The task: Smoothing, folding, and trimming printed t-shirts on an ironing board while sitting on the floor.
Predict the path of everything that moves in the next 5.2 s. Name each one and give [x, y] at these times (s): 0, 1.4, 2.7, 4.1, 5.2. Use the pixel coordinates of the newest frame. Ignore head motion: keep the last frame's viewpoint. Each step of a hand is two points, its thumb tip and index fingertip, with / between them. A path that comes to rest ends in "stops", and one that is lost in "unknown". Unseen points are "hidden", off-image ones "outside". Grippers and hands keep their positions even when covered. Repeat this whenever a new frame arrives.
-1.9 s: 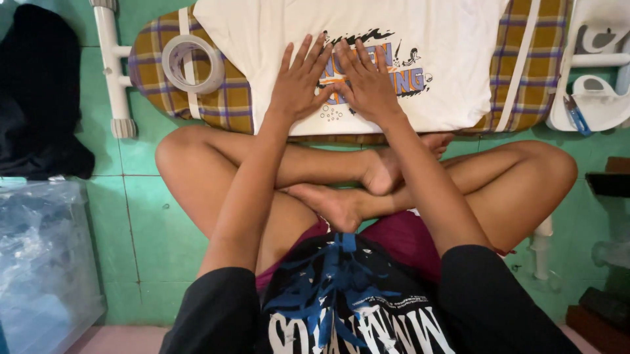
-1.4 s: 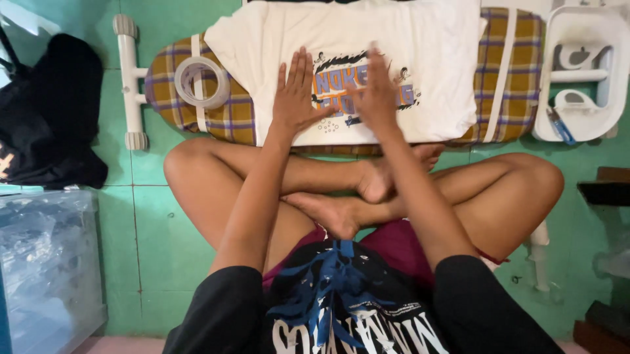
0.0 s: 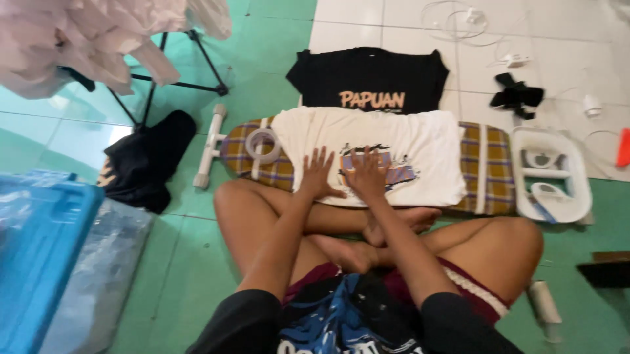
left hand: [346, 198]/[333, 152] [396, 198]/[402, 179] [357, 190]/[345, 172] [345, 188]/[342, 167] [342, 189]/[340, 168]
right hand: [344, 170]/[353, 148] [353, 176]/[364, 153] [359, 170]/[375, 149] [352, 185]/[358, 166] [355, 180]/[367, 156]

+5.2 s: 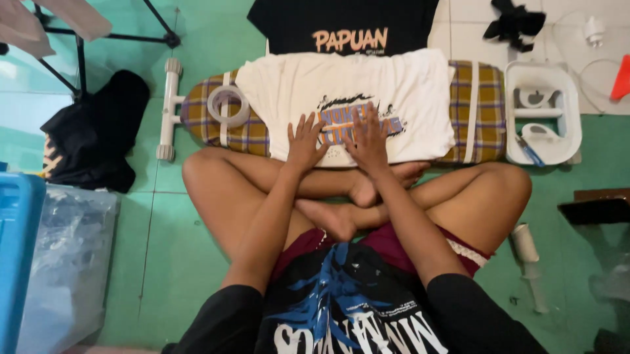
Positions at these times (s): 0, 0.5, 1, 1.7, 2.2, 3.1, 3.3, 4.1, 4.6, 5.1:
left hand: [327, 146]/[324, 122] [327, 147]/[324, 122] [329, 148]/[325, 123] [324, 115]/[321, 104] [331, 120]/[317, 90] [327, 120]/[314, 88] [329, 116]/[311, 84] [302, 93]/[301, 91] [329, 47]/[330, 53] [325, 83]/[310, 57]
right hand: [341, 135]/[353, 107] [342, 135]/[354, 112] [349, 131]/[364, 108] [361, 136]/[380, 106] [356, 135]/[370, 106] [357, 131]/[365, 106] [357, 126]/[367, 101] [396, 105]/[406, 87] [378, 127]/[400, 89] [399, 91]/[421, 55]

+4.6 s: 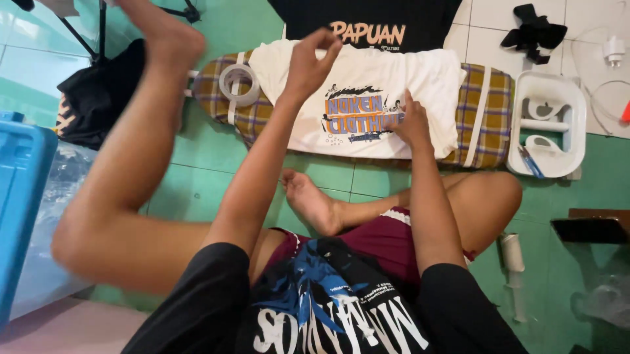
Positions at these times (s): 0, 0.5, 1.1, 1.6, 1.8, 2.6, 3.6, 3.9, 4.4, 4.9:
white printed t-shirt: [366, 100] [366, 100] [364, 103] [362, 113] [361, 113] [363, 117] stops
plaid ironing board: [382, 108] [382, 108] [378, 107] [376, 118] [377, 118] [382, 119] [385, 124] stops
left hand: [340, 42]/[341, 48] [335, 77]/[323, 50] [331, 88]/[322, 55] [329, 100]/[320, 66] [330, 100]/[321, 63] [333, 98]/[321, 67] [332, 158]/[328, 103] [332, 158]/[328, 104] [335, 113]/[322, 118] [342, 123]/[341, 112]
right hand: [382, 125]/[408, 89] [406, 91]/[431, 58] [403, 98]/[415, 52] [400, 108]/[413, 63] [401, 108]/[414, 61] [404, 106]/[420, 50] [334, 151]/[337, 118] [330, 147]/[332, 115] [338, 145]/[346, 113] [353, 133]/[366, 96]

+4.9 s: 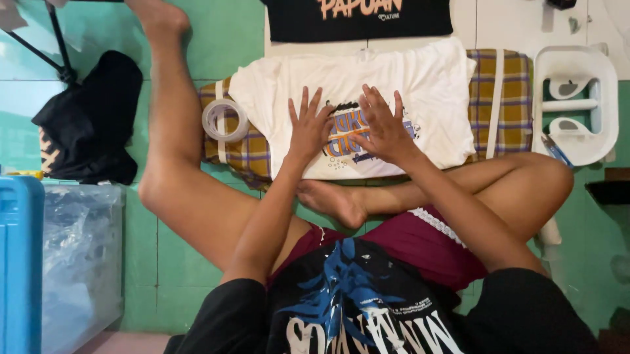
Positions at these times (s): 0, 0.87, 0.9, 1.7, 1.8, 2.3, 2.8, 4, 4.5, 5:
left hand: [334, 123]/[332, 110] [350, 135]/[343, 106] [350, 135]/[343, 107] [346, 133]/[340, 106] [347, 133]/[340, 106] [351, 135]/[339, 108] [368, 131]/[363, 100] [371, 129]/[352, 93] [372, 129]/[351, 92] [367, 137]/[350, 93]
right hand: [348, 137]/[358, 96] [347, 134]/[355, 100] [348, 133]/[356, 98] [355, 124]/[378, 90] [351, 125]/[365, 96] [365, 117]/[399, 82] [380, 103]/[381, 79] [390, 99]/[384, 72] [400, 97]/[394, 68] [399, 115]/[389, 99]

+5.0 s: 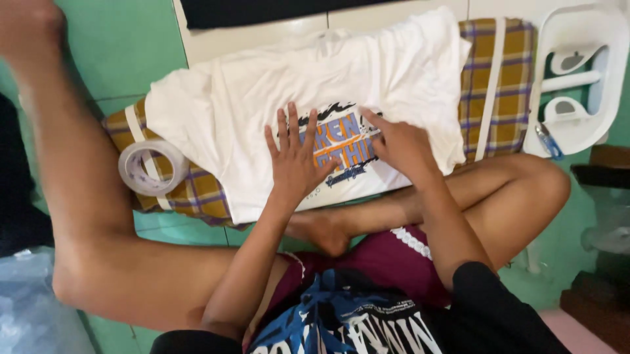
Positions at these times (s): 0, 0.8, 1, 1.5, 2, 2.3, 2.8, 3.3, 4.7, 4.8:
left hand: [341, 164]/[314, 111] [341, 160]/[313, 110] [342, 161]/[312, 110] [341, 164]/[312, 113] [318, 176]/[284, 119] [317, 189]/[282, 124] [285, 192]/[263, 136] [296, 189]/[272, 132] [305, 164]/[271, 120] [303, 171]/[280, 122]
right hand: [378, 139]/[363, 114] [378, 142]/[364, 128] [384, 136]/[367, 123] [354, 153]/[341, 135] [318, 174]/[312, 143] [310, 180]/[304, 146] [324, 190]/[319, 163] [291, 182]/[284, 155] [300, 161]/[315, 125] [301, 165]/[314, 129]

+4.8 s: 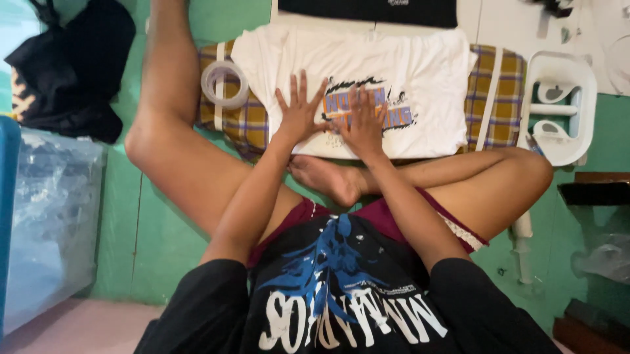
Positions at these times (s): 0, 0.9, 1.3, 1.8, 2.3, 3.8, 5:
left hand: [332, 129]/[326, 79] [340, 143]/[328, 83] [342, 143]/[329, 83] [342, 141]/[328, 83] [340, 118]/[328, 82] stops
right hand: [333, 118]/[352, 86] [339, 131]/[350, 95] [338, 125]/[353, 96] [337, 117]/[350, 92] [344, 112]/[364, 81] [352, 121]/[369, 90] [353, 113]/[373, 87]

